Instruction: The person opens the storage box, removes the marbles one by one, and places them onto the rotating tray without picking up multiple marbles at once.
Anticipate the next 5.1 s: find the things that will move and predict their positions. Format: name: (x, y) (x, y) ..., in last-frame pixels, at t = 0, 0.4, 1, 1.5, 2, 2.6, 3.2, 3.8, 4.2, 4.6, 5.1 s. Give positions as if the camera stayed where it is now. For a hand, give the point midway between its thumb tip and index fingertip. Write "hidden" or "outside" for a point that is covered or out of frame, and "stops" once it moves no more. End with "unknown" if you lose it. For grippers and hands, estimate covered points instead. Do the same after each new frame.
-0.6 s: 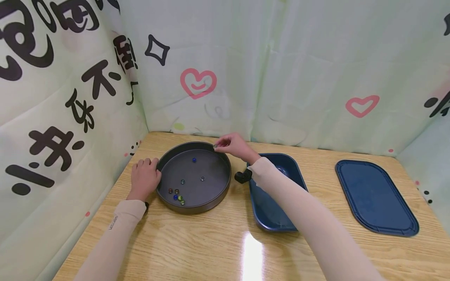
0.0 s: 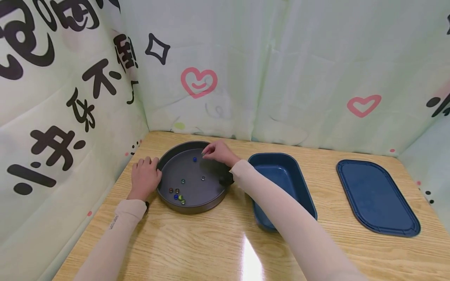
green glass marble: (203, 156) (202, 162) (202, 165) (201, 166) (188, 194) stops
right hand: (210, 156) (209, 161) (209, 164) (210, 161) (209, 151) (231, 145) (258, 156) (259, 163) (258, 165) (259, 169) (259, 170)

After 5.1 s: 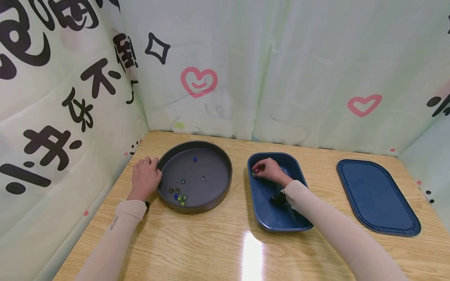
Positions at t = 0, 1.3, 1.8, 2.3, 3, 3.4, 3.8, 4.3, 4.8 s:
yellow-green glass marble: (253, 173) (259, 162) (260, 153) (243, 142) (217, 142) (207, 149) (201, 154) (201, 160) hidden
right hand: (259, 172) (264, 163) (265, 152) (249, 143) (223, 144) (214, 149) (208, 154) (208, 160) unknown

